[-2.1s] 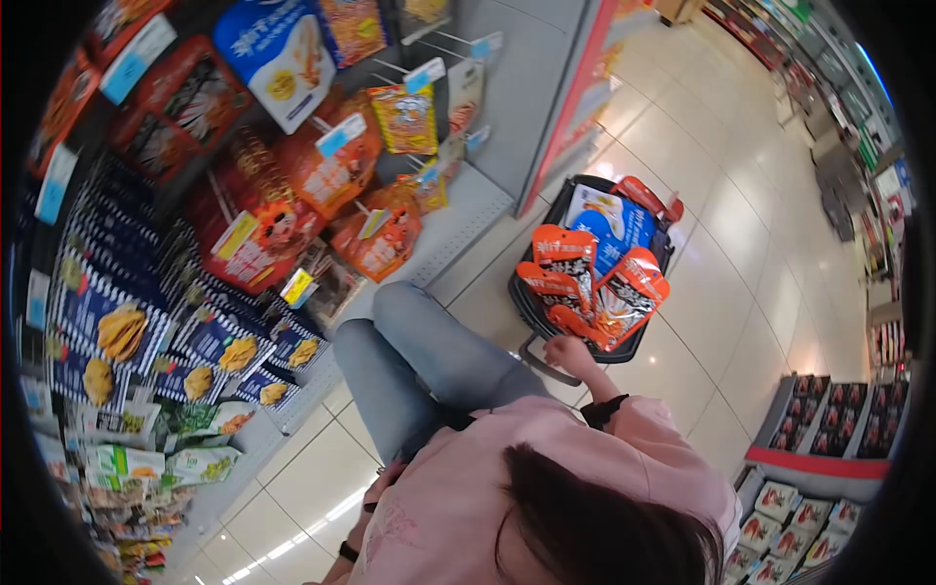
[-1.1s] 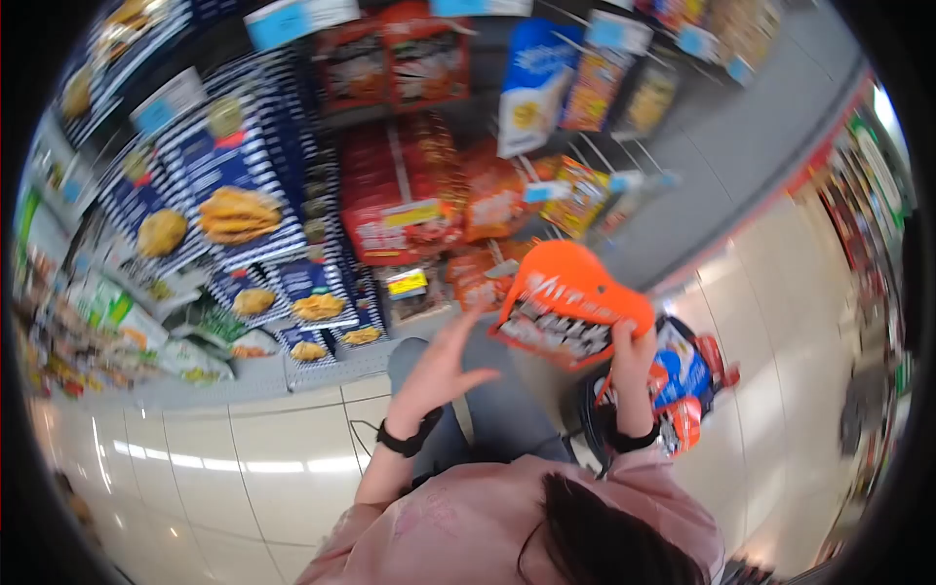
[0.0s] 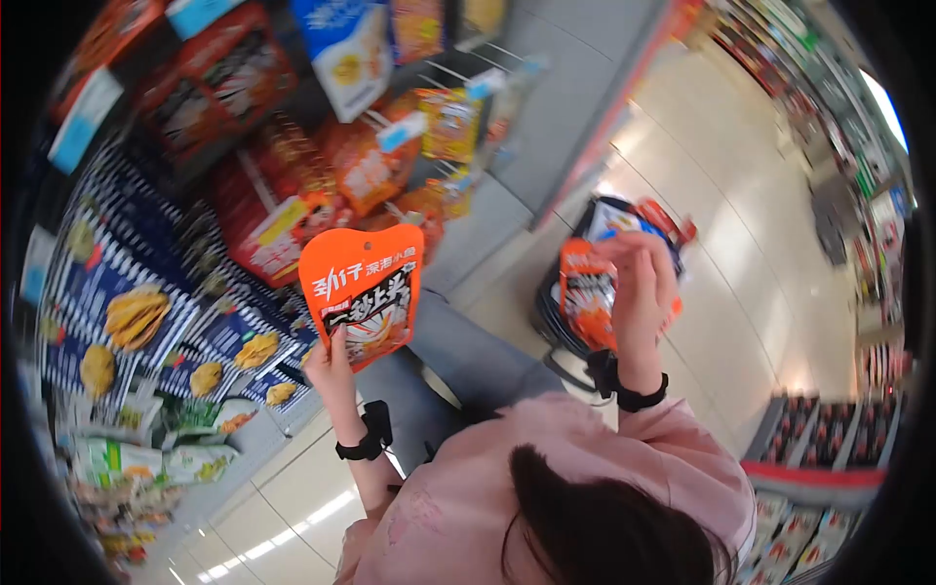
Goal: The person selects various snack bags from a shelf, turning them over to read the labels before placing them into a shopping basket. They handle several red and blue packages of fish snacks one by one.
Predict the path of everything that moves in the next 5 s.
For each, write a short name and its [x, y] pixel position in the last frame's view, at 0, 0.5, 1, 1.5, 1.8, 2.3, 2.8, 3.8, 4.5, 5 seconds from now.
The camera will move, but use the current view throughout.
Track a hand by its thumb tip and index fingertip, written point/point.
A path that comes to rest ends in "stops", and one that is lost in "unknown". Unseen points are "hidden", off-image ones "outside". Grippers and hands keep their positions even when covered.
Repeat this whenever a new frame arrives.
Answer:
orange fish snack pouch: [366, 292] [271, 311] [281, 292] [197, 195] [190, 192] [191, 180] [192, 147] [178, 119] stops
left hand: [340, 330]/[339, 332] [259, 350]/[268, 344] [262, 347]/[270, 335] [261, 369]/[255, 356] [251, 378]/[253, 365] [259, 374]/[253, 361] [265, 390]/[244, 368] [368, 344]/[347, 322] [522, 303]/[524, 278] [520, 351]/[534, 338]

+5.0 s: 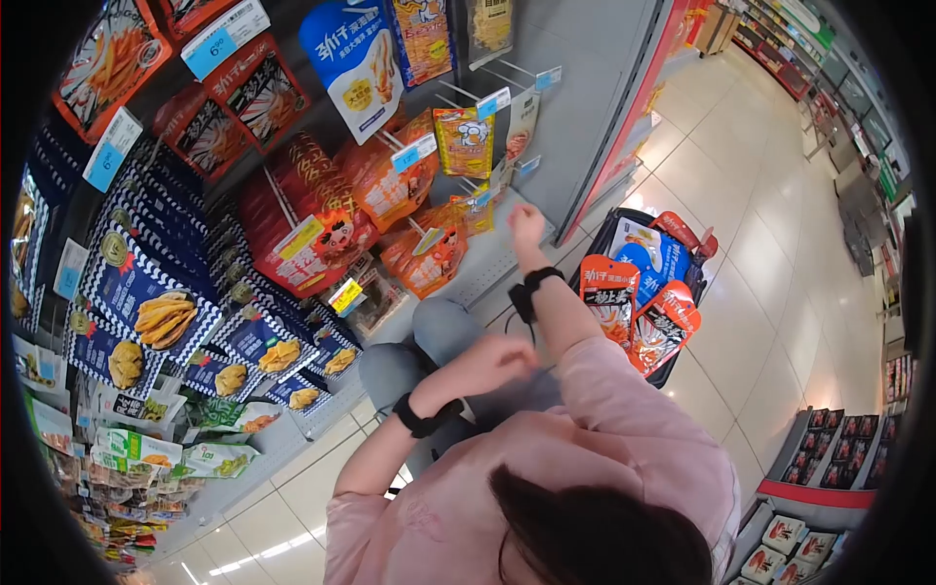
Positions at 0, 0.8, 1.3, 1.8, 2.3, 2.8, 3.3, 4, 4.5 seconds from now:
orange fish snack pouch: [608, 297] [604, 297] [323, 213] [188, 219] [196, 206] [196, 164] [205, 130] stops
left hand: [520, 366]/[534, 354] [412, 369]/[383, 346] [412, 368]/[385, 346] [277, 320]/[254, 308] [249, 287]/[200, 275] [223, 171]/[188, 142] [258, 197]/[251, 193] [281, 365]/[272, 353] [304, 351]/[298, 340]
right hand: [518, 209]/[514, 208] [625, 296]/[632, 287] [408, 187]/[408, 175] [213, 200]/[211, 194] [211, 188]/[212, 183] [535, 185]/[547, 168] [661, 316]/[675, 317] [616, 352]/[634, 340] [615, 345]/[619, 344]

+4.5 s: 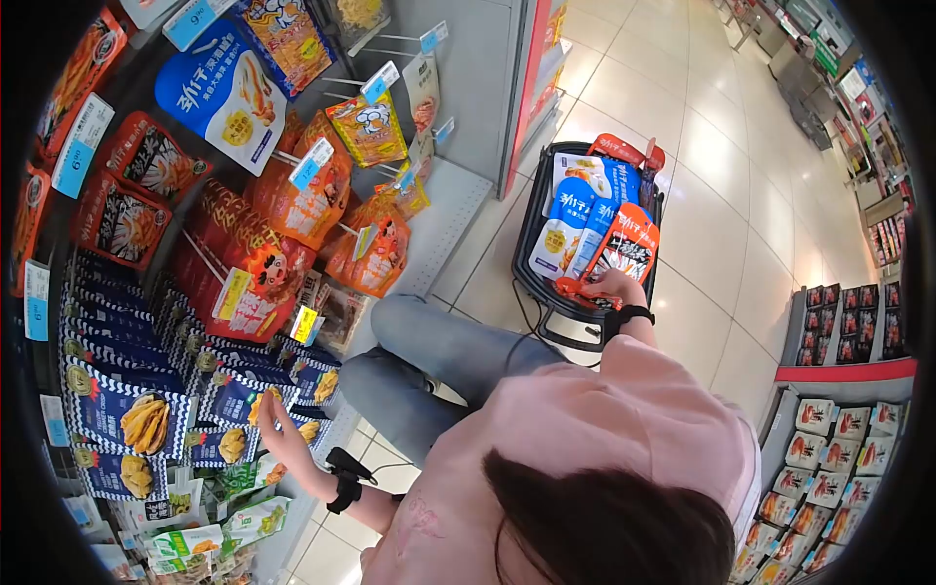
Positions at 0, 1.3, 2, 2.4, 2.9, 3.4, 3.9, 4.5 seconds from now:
orange fish snack pouch: [622, 252] [519, 152] [146, 363] [124, 334] [95, 256] stops
orange fish snack pouch: hidden hidden hidden hidden hidden hidden [565, 281] [320, 319]
left hand: [275, 404]/[267, 394] [303, 380]/[297, 366] [192, 388]/[143, 392] [150, 366]/[110, 367] [173, 314]/[153, 309] [290, 404]/[279, 396] [315, 425]/[304, 417] [326, 399]/[262, 386]
right hand: [586, 288]/[590, 284] [556, 187]/[559, 174] [202, 332]/[199, 322] [159, 311]/[155, 299] [414, 184]/[413, 168] [600, 304]/[604, 295] [590, 281]/[593, 274] [367, 291]/[363, 288]

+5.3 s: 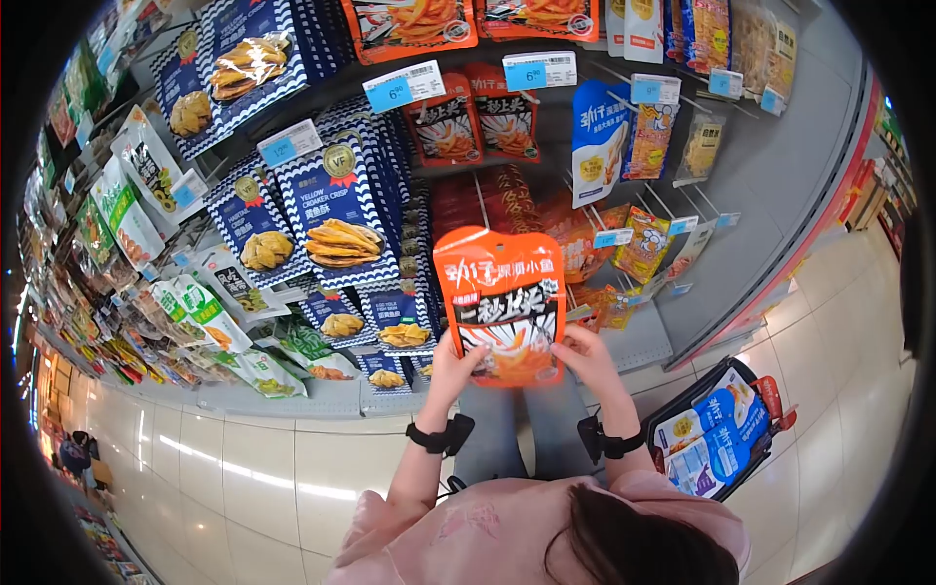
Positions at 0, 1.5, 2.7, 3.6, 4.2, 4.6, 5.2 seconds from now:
orange fish snack pouch: [500, 307] [445, 178] [446, 131] stops
blue and white fish snack pouch: [703, 461] [703, 461] [703, 461] [705, 450] [714, 311] [571, 293] [511, 300]
left hand: [485, 347]/[478, 328] [432, 199]/[423, 188] [441, 156]/[407, 148] [461, 175]/[459, 168] [485, 320]/[488, 307] [529, 332]/[491, 283] [488, 325]/[495, 315]
right hand: [554, 345]/[550, 333] [568, 337]/[559, 330] [697, 474]/[701, 479] [689, 476]/[698, 480] [714, 352]/[726, 341] [604, 344]/[607, 328] [530, 404]/[521, 381]

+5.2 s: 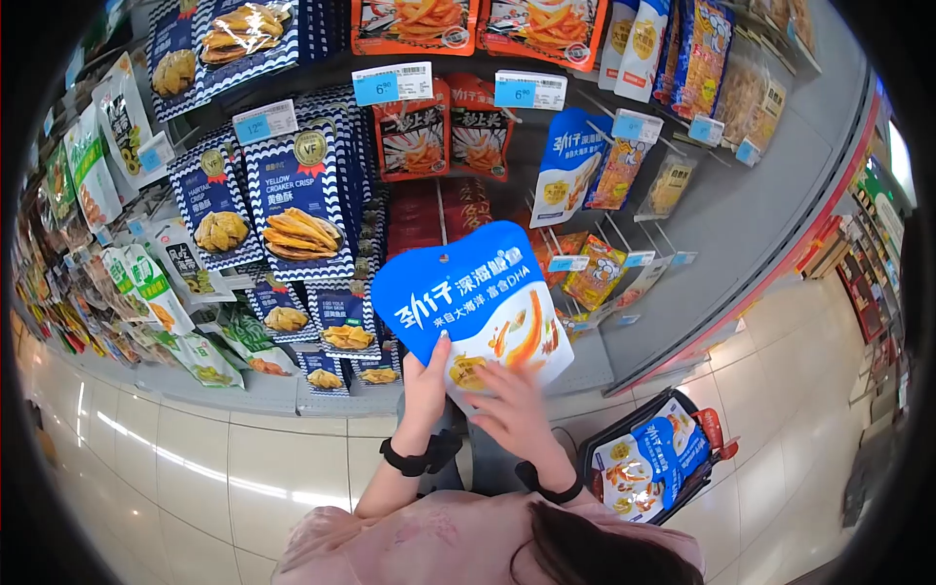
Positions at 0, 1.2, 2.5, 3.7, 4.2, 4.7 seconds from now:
blue and white fish snack pouch: [471, 314] [594, 218] [531, 141] stops
blue and white fish snack pouch: [648, 461] [648, 461] [648, 461] [648, 461] [637, 439] [652, 339]
left hand: [441, 336]/[448, 327] [440, 345]/[449, 331] [418, 329]/[426, 319] [429, 361]/[437, 353] unknown
right hand: [476, 419]/[470, 395] [621, 275]/[617, 266] [602, 197]/[598, 198] [604, 481]/[605, 491] [626, 451]/[633, 450] [663, 388]/[661, 387]

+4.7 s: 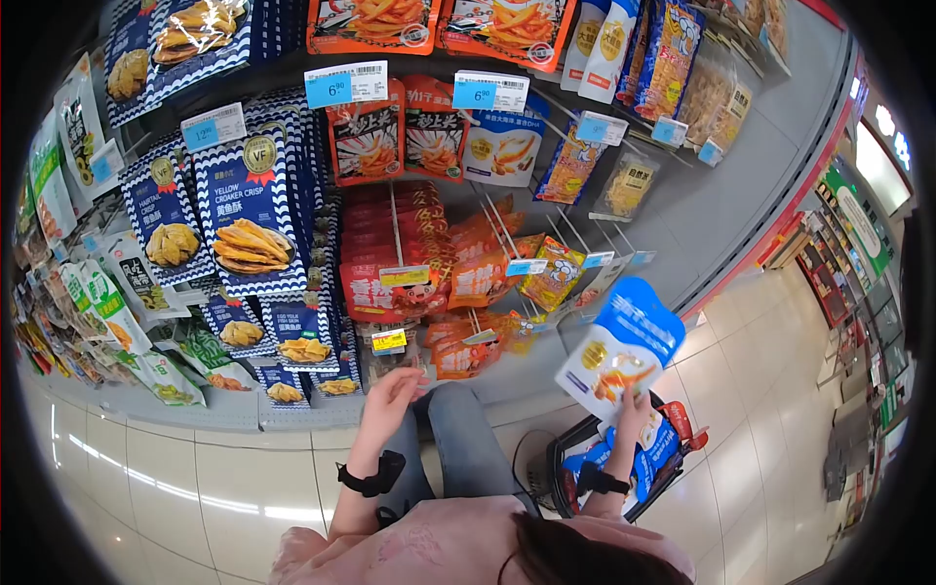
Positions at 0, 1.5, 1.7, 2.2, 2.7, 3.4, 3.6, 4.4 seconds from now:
blue and white fish snack pouch: [622, 348] [535, 203] [523, 183] [515, 155] [505, 147] stops
left hand: [414, 382]/[421, 374] [419, 393]/[421, 391] [419, 395]/[420, 392] [408, 383]/[409, 381] [411, 387]/[413, 383] [412, 396]/[417, 390] [412, 395]/[415, 390] [424, 399]/[427, 394]
right hand: [629, 387]/[627, 387] [571, 239]/[568, 232] [556, 211]/[554, 207] [542, 181]/[547, 189] [655, 321]/[654, 315] [564, 487]/[570, 488] [556, 479]/[554, 480] [611, 395]/[608, 387]

